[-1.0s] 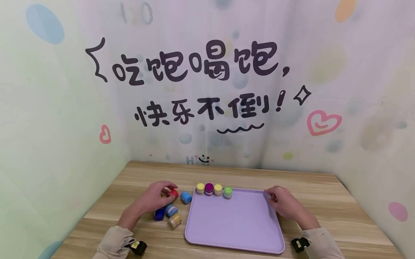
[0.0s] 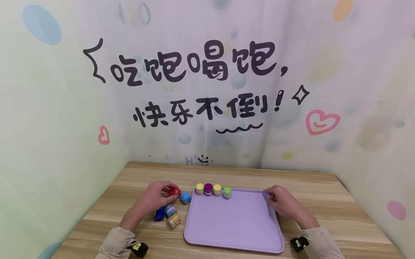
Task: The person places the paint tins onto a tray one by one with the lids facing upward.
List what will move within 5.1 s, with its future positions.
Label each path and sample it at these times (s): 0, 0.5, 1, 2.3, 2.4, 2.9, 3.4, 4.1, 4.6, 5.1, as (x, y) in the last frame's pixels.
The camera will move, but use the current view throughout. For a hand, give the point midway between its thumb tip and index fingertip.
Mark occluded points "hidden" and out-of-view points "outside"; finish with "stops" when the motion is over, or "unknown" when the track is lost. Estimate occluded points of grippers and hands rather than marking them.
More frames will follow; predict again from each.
red paint tin: (174, 192) (177, 185) (186, 186) (196, 196) stops
left hand: (177, 193) (180, 185) (189, 185) (200, 195) (200, 195) (200, 194) (189, 188) (185, 195) stops

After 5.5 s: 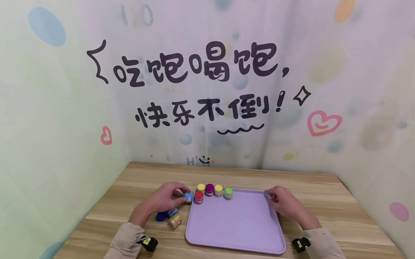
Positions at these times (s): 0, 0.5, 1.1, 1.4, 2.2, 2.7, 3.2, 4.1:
light blue paint tin: (188, 196) (189, 192) (195, 189) (201, 189) (208, 193) (208, 197) stops
left hand: (188, 196) (190, 190) (198, 187) (203, 187) (211, 193) (211, 198) (210, 198) (185, 192)

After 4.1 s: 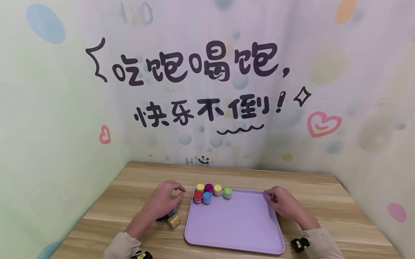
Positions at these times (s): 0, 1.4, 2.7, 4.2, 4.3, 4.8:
ochre paint tin: hidden (162, 199) (184, 193) (216, 194) stops
left hand: (184, 193) (167, 198) (186, 189) (217, 191) (219, 192) (221, 198)

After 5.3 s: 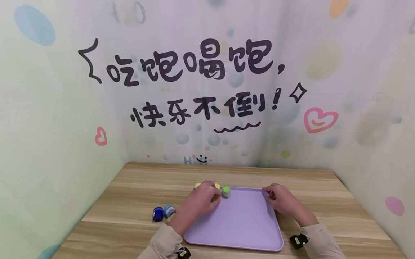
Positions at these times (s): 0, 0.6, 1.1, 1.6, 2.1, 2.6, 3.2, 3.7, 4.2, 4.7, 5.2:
light blue paint tin: (169, 211) (169, 211) (169, 211) (169, 211) (169, 211) (169, 211) (169, 211) (172, 209) (173, 207) (174, 205) (175, 200)
left hand: (219, 198) (217, 196) (214, 191) (205, 188) (194, 189) (186, 190) (172, 203) (172, 208) (174, 207) (175, 205) (176, 199)

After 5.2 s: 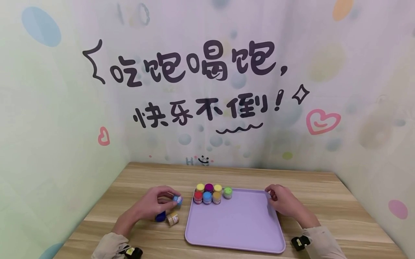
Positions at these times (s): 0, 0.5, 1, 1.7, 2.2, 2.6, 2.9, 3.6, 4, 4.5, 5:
light blue paint tin: (177, 201) (187, 196) (200, 194) (212, 193) (221, 195) (224, 196) stops
left hand: (178, 200) (187, 196) (201, 195) (212, 194) (221, 195) (226, 198) (228, 199) (227, 200) (227, 200) (218, 196) (204, 195)

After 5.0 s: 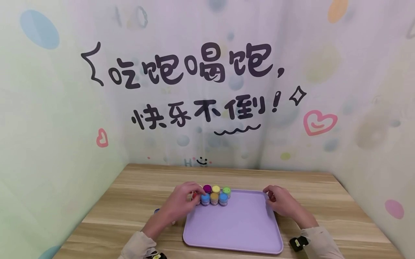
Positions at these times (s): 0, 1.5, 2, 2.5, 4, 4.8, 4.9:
dark blue paint tin: (157, 211) (162, 214) (165, 211) (166, 211) (188, 204) (194, 207) (195, 207)
left hand: (202, 196) (167, 210) (170, 209) (171, 210) (191, 203) (197, 208) (197, 208)

